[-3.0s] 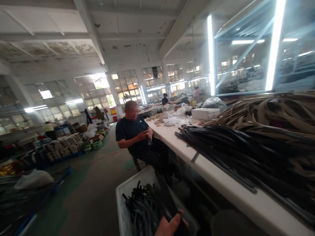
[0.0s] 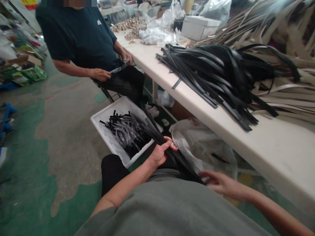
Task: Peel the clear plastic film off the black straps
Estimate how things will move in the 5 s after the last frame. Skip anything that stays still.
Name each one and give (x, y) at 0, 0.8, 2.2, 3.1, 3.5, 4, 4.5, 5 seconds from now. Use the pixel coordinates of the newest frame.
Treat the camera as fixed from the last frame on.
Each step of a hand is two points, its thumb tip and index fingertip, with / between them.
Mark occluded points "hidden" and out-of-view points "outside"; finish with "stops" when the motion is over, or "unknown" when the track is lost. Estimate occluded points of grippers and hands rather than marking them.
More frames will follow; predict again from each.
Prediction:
bundle of black straps: (172, 152) (178, 146) (184, 144) (197, 155) (199, 159) (206, 165) (211, 143) (157, 125)
clear plastic film sleeve: hidden hidden hidden hidden hidden hidden (178, 124) (143, 126)
left hand: (172, 141)/(171, 140) (187, 149)/(185, 147) (170, 146)/(170, 144) (201, 149)/(200, 151) (197, 153)/(198, 150) unknown
right hand: (201, 176)/(195, 167) (165, 130)/(166, 126) (180, 150)/(178, 156) (199, 174)/(197, 173) (202, 175)/(200, 175) (206, 174)/(197, 173) (204, 141)/(190, 146) (149, 132)/(146, 129)

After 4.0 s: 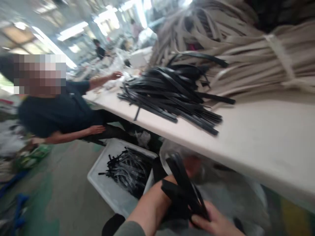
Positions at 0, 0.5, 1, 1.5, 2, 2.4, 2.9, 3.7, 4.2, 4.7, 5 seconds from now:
bundle of black straps: (190, 197) (174, 172) (112, 179) (107, 193) (113, 175) (118, 174) (120, 176) (112, 193) (107, 195) (109, 195) (100, 194)
clear plastic film sleeve: hidden (139, 162) (99, 189) (79, 187) (105, 190) (110, 198) (111, 202) (94, 209) (100, 211) (106, 215) (107, 209)
right hand: (189, 215)/(184, 213) (164, 175)/(160, 182) (102, 197)/(107, 186) (98, 200)/(97, 201) (102, 173)/(97, 178) (105, 169)/(101, 173) (106, 174)/(107, 173) (109, 215)/(119, 210) (108, 210)/(113, 208) (101, 206)/(108, 201) (95, 207)/(103, 200)

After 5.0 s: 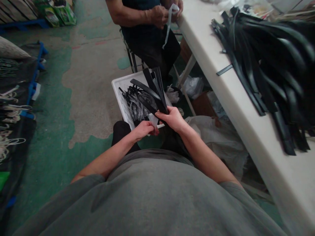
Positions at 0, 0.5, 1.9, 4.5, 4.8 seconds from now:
bundle of black straps: (162, 108) (177, 98) (171, 116) (164, 117) (167, 117)
clear plastic film sleeve: (153, 121) (164, 114) (140, 105) (148, 114) (151, 115)
right hand: (155, 113)/(159, 113) (167, 101)/(169, 103) (165, 128)/(170, 133) (164, 124)/(164, 129) (165, 127)/(168, 131)

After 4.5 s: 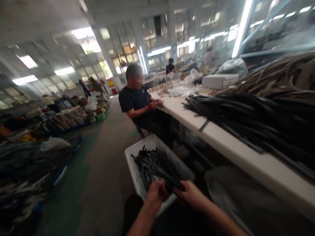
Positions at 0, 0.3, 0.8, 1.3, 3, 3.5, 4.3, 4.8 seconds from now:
bundle of black straps: (171, 180) (174, 179) (178, 182) (182, 188) (190, 189) (231, 208) outside (254, 224)
clear plastic film sleeve: (156, 180) (159, 180) (160, 182) (157, 174) (177, 208) (170, 231) hidden hidden
left hand: (162, 170)/(158, 172) (165, 182)/(160, 186) (166, 184)/(160, 190) (161, 177)/(164, 177) (186, 226)/(185, 218) (166, 189)/(166, 196) (167, 195)/(167, 194) (181, 224)/(178, 218)
right hand: (173, 190)/(177, 196) (176, 193)/(180, 198) (179, 197)/(182, 199) (181, 201)/(184, 207) (188, 213)/(189, 212) (216, 212)/(212, 206) outside (248, 227)/(251, 229)

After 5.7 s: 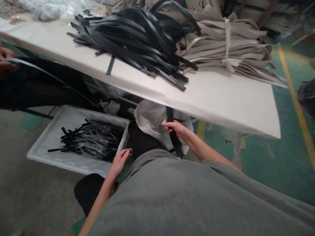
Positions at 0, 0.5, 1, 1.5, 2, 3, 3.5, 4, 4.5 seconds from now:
bundle of black straps: (173, 132) (129, 159) (117, 152) (112, 147) (115, 131) (109, 123) (109, 126) (117, 140) (126, 155)
clear plastic film sleeve: (164, 123) (133, 141) (80, 146) (112, 153) (105, 165) (101, 149) (101, 150) (108, 163) (108, 157)
left hand: (130, 151)/(132, 149) (131, 134)/(137, 134) (76, 143)/(81, 139) (107, 150)/(113, 148) (101, 152)/(109, 150) (104, 162)/(108, 160) (111, 161)/(111, 163) (108, 157)/(110, 155) (111, 156)/(107, 148)
right hand: (163, 125)/(166, 124) (137, 164)/(138, 163) (125, 168)/(129, 164) (115, 161)/(120, 159) (112, 142)/(112, 148) (93, 126)/(99, 122) (93, 128)/(99, 129) unknown

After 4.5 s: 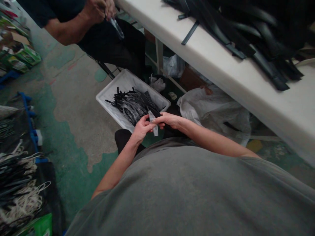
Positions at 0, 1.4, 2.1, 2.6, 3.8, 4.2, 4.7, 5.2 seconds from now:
bundle of black straps: (170, 130) (159, 99) (155, 104) (161, 110) (157, 114) (164, 114) (161, 113) (147, 120)
clear plastic film sleeve: (154, 123) (154, 113) (141, 116) (130, 111) (137, 113) (129, 113) (137, 121) (137, 120)
left hand: (157, 124)/(152, 116) (154, 137)/(154, 135) (144, 117)/(142, 120) (132, 107)/(132, 109) (148, 117)/(146, 119) (140, 116)/(138, 119) (146, 122)/(144, 125) (148, 126)/(146, 127)
right hand: (152, 123)/(156, 122) (153, 110)/(157, 109) (152, 108)/(152, 114) (160, 119)/(161, 128) (152, 122)/(155, 122) (159, 125)/(162, 122) (158, 128)/(161, 125) (150, 129)/(152, 127)

